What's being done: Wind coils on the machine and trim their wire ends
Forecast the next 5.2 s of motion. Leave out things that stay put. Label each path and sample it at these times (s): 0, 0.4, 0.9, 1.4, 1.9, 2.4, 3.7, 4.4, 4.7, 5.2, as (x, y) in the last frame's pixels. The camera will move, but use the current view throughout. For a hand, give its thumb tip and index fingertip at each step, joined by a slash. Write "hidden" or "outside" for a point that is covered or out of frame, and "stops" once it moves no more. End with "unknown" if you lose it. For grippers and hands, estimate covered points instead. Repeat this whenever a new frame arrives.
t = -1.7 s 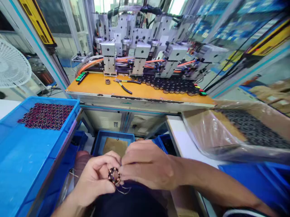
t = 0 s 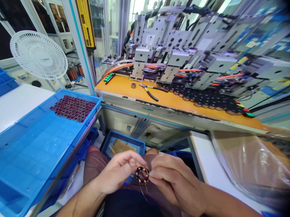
copper-wound ring stator: (142, 175) (140, 165) (140, 157) (144, 159) (141, 157) (141, 158) (140, 155) (137, 160) (129, 151) (123, 147)
black and green wire cutters: (149, 90) (149, 90) (149, 90) (149, 90) (149, 90) (149, 90) (149, 90) (149, 90) (149, 85) (159, 111)
left hand: (130, 168)/(141, 167) (135, 180)/(129, 171) (138, 169)/(133, 160) (141, 165)/(143, 159) (138, 163)/(132, 151) (137, 160)/(137, 155) (139, 160)/(143, 154) (133, 166)/(143, 165) (126, 158)/(131, 155) (120, 153)/(123, 149)
right hand: (155, 177)/(152, 179) (154, 163)/(150, 165) (155, 161)/(153, 164) (158, 161)/(157, 166) (152, 157)/(154, 165) (142, 169)/(141, 165) (160, 156)/(163, 165) (148, 151)/(154, 159) (145, 91)/(150, 82) (164, 121)/(157, 108)

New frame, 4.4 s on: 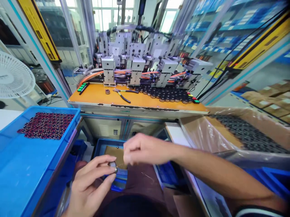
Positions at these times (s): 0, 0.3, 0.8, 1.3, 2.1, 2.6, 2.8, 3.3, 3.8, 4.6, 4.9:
copper-wound ring stator: (113, 167) (105, 160) (100, 158) (105, 158) (105, 160) (108, 160) (108, 160) (109, 161) (109, 163) stops
black and green wire cutters: (122, 94) (121, 92) (133, 114) (131, 179) (128, 178) (129, 176) (131, 182) (131, 179) (131, 179) (136, 178) (134, 183)
left hand: (111, 174)/(117, 170) (104, 168)/(106, 164) (98, 165)/(99, 160) (103, 164)/(106, 160) (103, 166)/(106, 162) (106, 167)/(108, 162) (106, 167)/(109, 162) (106, 168)/(109, 161) (107, 170)/(110, 164) (106, 172)/(100, 166) (107, 174)/(97, 167)
right hand: (122, 155)/(128, 161) (118, 98)/(121, 89) (138, 122)/(131, 111) (137, 198)/(121, 167) (134, 197)/(117, 168) (134, 196)/(127, 192) (139, 205)/(135, 202) (139, 206)/(119, 173) (140, 206)/(121, 180) (143, 202)/(126, 168) (143, 210)/(122, 190)

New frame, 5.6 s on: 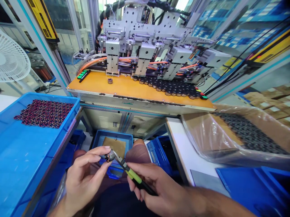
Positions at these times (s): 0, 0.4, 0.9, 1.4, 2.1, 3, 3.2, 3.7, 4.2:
copper-wound ring stator: (110, 157) (89, 162) (7, 153) (15, 128) hidden hidden hidden hidden hidden
copper-wound ring stator: (110, 81) (110, 81) (110, 81) (110, 81) (110, 81) (111, 146) (113, 155) (113, 164) (113, 161)
black and green wire cutters: (132, 174) (138, 136) (122, 87) (123, 87) (122, 82) (127, 84) stops
left hand: (107, 166)/(100, 160) (85, 165)/(87, 157) (11, 150)/(11, 149) (18, 125)/(15, 125) (108, 79)/(103, 73) (112, 154)/(99, 129) (119, 159)/(103, 132) (112, 168)/(98, 147) (112, 167)/(104, 146)
right hand: (143, 199)/(131, 194) (141, 142)/(128, 127) (123, 89)/(125, 86) (124, 90)/(126, 87) (120, 85)/(123, 83) (130, 161)/(135, 165) (131, 170)/(132, 178) (116, 176)/(123, 162) (122, 161)/(126, 162)

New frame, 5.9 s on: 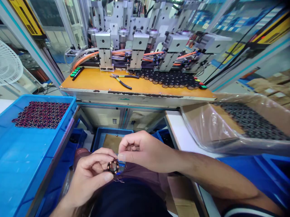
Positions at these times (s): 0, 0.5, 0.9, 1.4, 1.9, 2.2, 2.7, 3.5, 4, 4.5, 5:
copper-wound ring stator: (113, 167) (113, 168) (111, 170) (110, 172) (111, 171) (114, 166) (111, 163) (110, 165) (105, 155) (109, 150) (107, 153)
left hand: (111, 175)/(113, 161) (112, 176)/(113, 158) (114, 182)/(113, 161) (108, 187)/(112, 163) (112, 184)/(114, 164) (114, 177)/(115, 154) (106, 185)/(101, 176) (95, 183)/(92, 169) (103, 173)/(96, 161) (108, 157)/(109, 148) (109, 158)/(104, 151)
right hand: (116, 159)/(121, 160) (120, 163)/(120, 169) (119, 166)/(120, 173) (123, 173)/(116, 166) (119, 173)/(117, 174) (120, 166)/(119, 168) (122, 157)/(120, 163) (117, 158)/(114, 163) (117, 153)/(115, 157) (119, 151)/(118, 158) (115, 149)/(119, 157)

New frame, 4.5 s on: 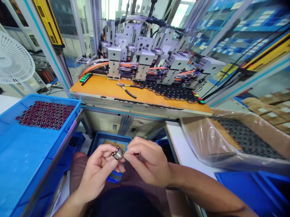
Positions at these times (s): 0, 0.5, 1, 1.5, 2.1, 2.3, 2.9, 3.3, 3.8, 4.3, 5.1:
copper-wound ring stator: (117, 153) (116, 156) (114, 156) (117, 151) (117, 154) (116, 154) (115, 159) (106, 154) (98, 149) (103, 150) (103, 153)
black and green wire cutters: (126, 89) (126, 89) (126, 89) (126, 89) (126, 89) (126, 89) (126, 89) (124, 86) (135, 122) (126, 170) (127, 163)
left hand: (116, 160)/(117, 152) (116, 161)/(113, 154) (112, 163)/(109, 156) (119, 162)/(113, 144) (117, 160)/(119, 151) (115, 158)/(117, 153) (112, 166)/(119, 163) (104, 161)/(107, 157) (96, 156)/(98, 151) (102, 155)/(104, 151) (102, 160)/(104, 158)
right hand: (128, 155)/(128, 161) (124, 152)/(127, 161) (115, 167)/(115, 165) (124, 156)/(122, 149) (123, 157)/(122, 160) (130, 152)/(131, 159) (124, 161)/(128, 170) (122, 92)/(125, 86) (137, 128)/(128, 116) (131, 190)/(116, 159) (128, 178)/(117, 157)

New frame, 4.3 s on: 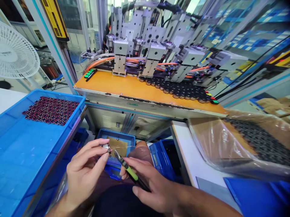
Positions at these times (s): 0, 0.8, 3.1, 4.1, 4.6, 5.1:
copper-wound ring stator: (107, 149) (107, 153) (19, 157) hidden hidden hidden
black and green wire cutters: (130, 171) (131, 164) (115, 85) (116, 74) stops
left hand: (105, 155)/(108, 151) (106, 159)/(108, 158) (20, 156)/(23, 153) unknown
right hand: (135, 191)/(120, 159) (133, 179)/(121, 157) (114, 88)/(115, 86) (115, 90)/(116, 84) (173, 86)/(182, 80) (172, 87)/(178, 83)

